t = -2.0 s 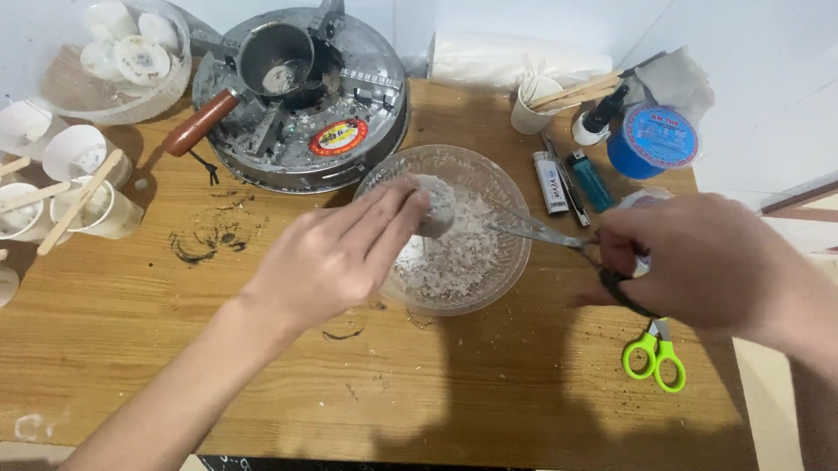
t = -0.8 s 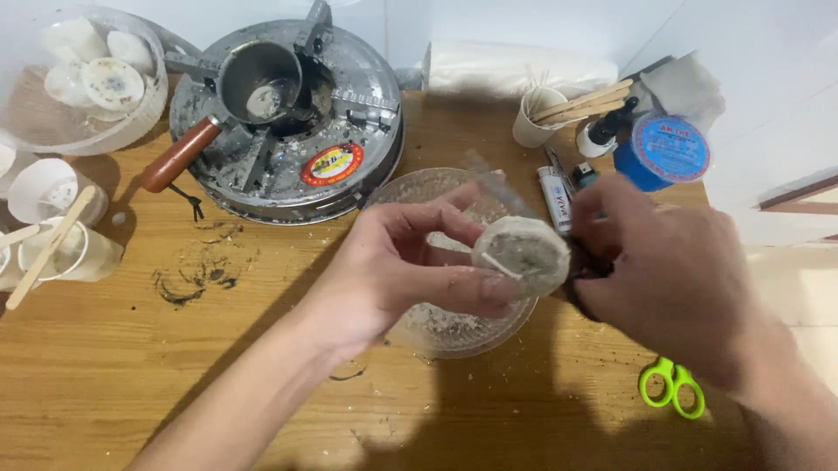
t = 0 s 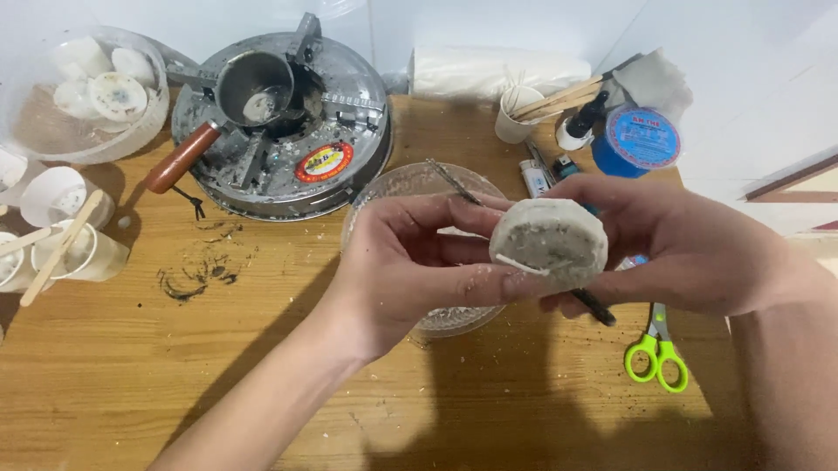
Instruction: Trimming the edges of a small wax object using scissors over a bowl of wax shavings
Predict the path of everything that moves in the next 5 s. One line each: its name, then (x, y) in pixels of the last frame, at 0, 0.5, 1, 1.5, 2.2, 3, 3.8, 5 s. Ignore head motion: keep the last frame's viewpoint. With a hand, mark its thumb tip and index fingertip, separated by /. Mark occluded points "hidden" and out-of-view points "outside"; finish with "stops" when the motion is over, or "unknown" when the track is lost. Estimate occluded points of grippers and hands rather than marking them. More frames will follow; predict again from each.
small round gray-white wax candle: (549, 245) (536, 239) (441, 188) (418, 198) (431, 215) (423, 216) (426, 216) (428, 227)
black-handled metal scissors: (543, 268) (520, 271) (549, 213) (528, 221) (513, 257) (510, 283) stops
left hand: (516, 291)/(508, 243) (506, 276)/(510, 230) (448, 232)/(408, 197) (430, 238)/(427, 189) (441, 255)/(426, 191) (440, 253)/(419, 189) (442, 257)/(418, 185) (433, 260)/(419, 199)
right hand: (564, 289)/(528, 238) (539, 289)/(557, 237) (576, 243)/(622, 214) (533, 274)/(572, 204) (521, 297)/(553, 262) (510, 316)/(572, 297) (503, 317)/(560, 295) (496, 338)/(568, 298)

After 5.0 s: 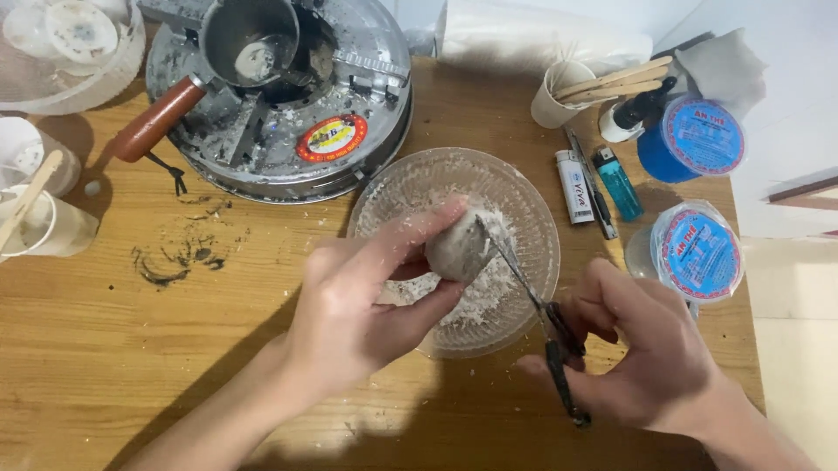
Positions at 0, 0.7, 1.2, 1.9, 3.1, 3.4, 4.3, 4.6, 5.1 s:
small round gray-white wax candle: (460, 245) (456, 239) (452, 234) (453, 234) (451, 233) (445, 224) (450, 226) (444, 219) (457, 234)
black-handled metal scissors: (541, 310) (533, 306) (534, 306) (535, 304) (537, 304) (550, 310) (540, 306) (558, 309) (551, 313)
left hand: (459, 281)/(454, 212) (459, 276)/(443, 209) (461, 268)/(437, 197) (465, 273)/(446, 200) (461, 270)/(447, 198) (455, 259)/(438, 194) (457, 263)/(443, 191) (457, 260)/(437, 184) (468, 277)/(446, 204)
right hand: (520, 370)/(612, 336) (509, 364)/(586, 338) (511, 382)/(601, 337) (510, 381)/(589, 340) (515, 373)/(602, 339) (541, 351)/(628, 334) (519, 377)/(608, 340) (548, 344)/(629, 338) (532, 355)/(625, 338)

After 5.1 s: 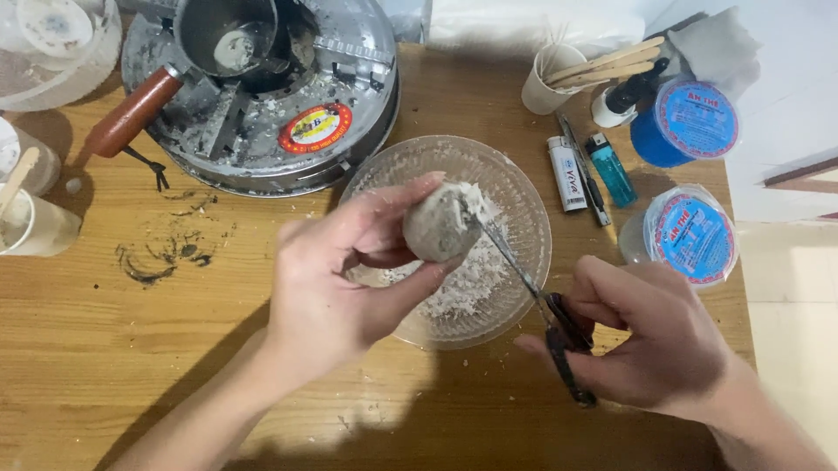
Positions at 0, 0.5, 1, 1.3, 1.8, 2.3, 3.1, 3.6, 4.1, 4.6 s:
small round gray-white wax candle: (441, 222) (441, 224) (441, 220) (432, 211) (430, 210) (425, 204) (444, 251) (430, 237) stops
left hand: (455, 266)/(429, 192) (450, 262)/(433, 191) (449, 259)/(429, 190) (444, 249)/(424, 178) (449, 258)/(420, 173) (444, 248)/(410, 170) (445, 293)/(378, 279) (431, 284)/(442, 205) (429, 288)/(418, 272) (421, 287)/(437, 203)
right hand: (522, 344)/(615, 324) (510, 364)/(596, 333) (504, 371)/(591, 333) (526, 342)/(621, 326) (519, 350)/(605, 317) (524, 351)/(615, 335) (542, 337)/(622, 312) (539, 336)/(614, 314) (528, 354)/(596, 313) (538, 334)/(613, 307)

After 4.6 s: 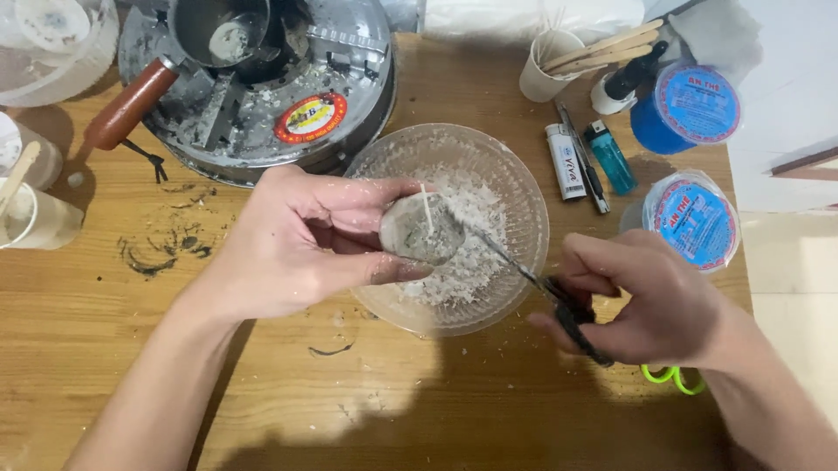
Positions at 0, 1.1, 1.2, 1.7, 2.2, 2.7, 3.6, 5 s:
black-handled metal scissors: (541, 284) (539, 288) (541, 286) (535, 287) (543, 274) (567, 237) (585, 267) (597, 255)
left hand: (415, 275)/(430, 191) (418, 274)/(430, 192) (416, 273)/(429, 186) (435, 272)/(357, 278) (432, 265)/(337, 258) (423, 249)/(437, 201) (465, 178)/(587, 174) (463, 228)/(461, 239)
right hand: (535, 323)/(610, 294) (528, 314)/(595, 297) (527, 315)/(602, 295) (514, 315)/(595, 301) (516, 314)/(600, 289) (561, 247)/(641, 275) (592, 304)/(667, 282) (563, 291)/(650, 288)

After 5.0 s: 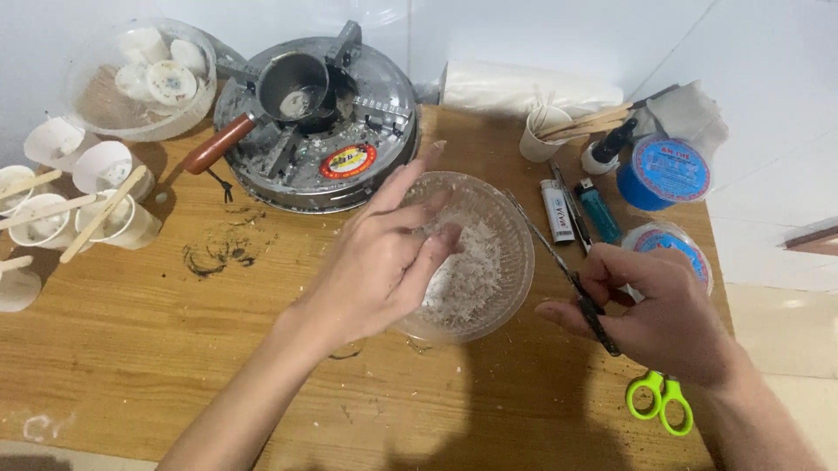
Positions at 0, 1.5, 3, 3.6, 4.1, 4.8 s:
small round gray-white wax candle: hidden (415, 246) (415, 246) (415, 240) (415, 243) (465, 222)
black-handled metal scissors: (571, 276) (565, 280) (555, 283) (556, 282) (556, 281) (566, 298)
left hand: (453, 232)/(456, 251) (389, 218)/(383, 234) (424, 252)/(419, 239) (418, 284)/(422, 220) (405, 280)/(397, 250) (450, 269)/(471, 205)
right hand: (543, 306)/(615, 305) (540, 312)/(611, 306) (536, 322)/(604, 307) (539, 320)/(602, 309) (538, 319)/(602, 308) (546, 350)/(609, 318)

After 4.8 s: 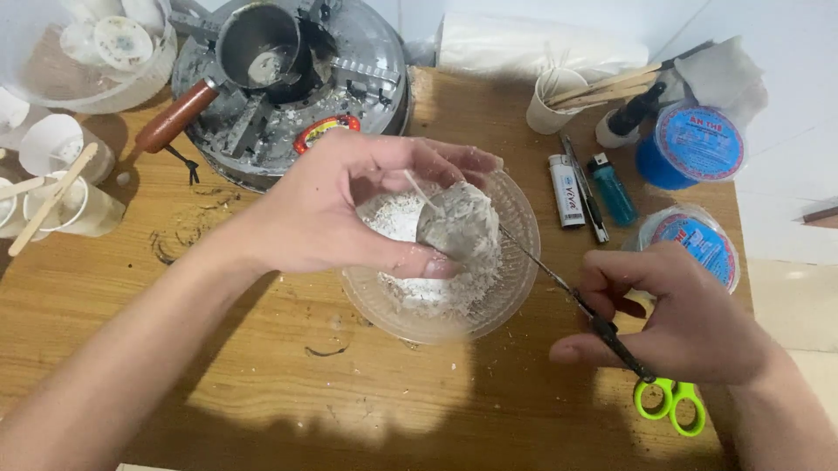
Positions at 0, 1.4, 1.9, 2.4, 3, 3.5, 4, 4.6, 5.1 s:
small round gray-white wax candle: (458, 224) (469, 196) (452, 197) (432, 201) (431, 190) (439, 212) (453, 240) (440, 245) (442, 254)
black-handled metal scissors: (576, 297) (563, 282) (543, 285) (548, 283) (538, 299) (555, 280) (524, 274) (533, 279) (526, 283)
left hand: (441, 276)/(467, 199) (472, 244)/(480, 166) (462, 244)/(458, 181) (447, 253)/(445, 173) (444, 243)/(445, 161) (450, 252)/(440, 188) (461, 281)/(463, 234) (467, 281)/(381, 275) (465, 293)/(395, 285)
right hand: (551, 355)/(624, 321) (533, 324)/(613, 310) (512, 328)/(586, 317) (529, 318)/(602, 320) (524, 342)/(592, 334) (525, 325)/(595, 316) (503, 306)/(585, 304) (522, 286)/(598, 326) (505, 291)/(589, 324)

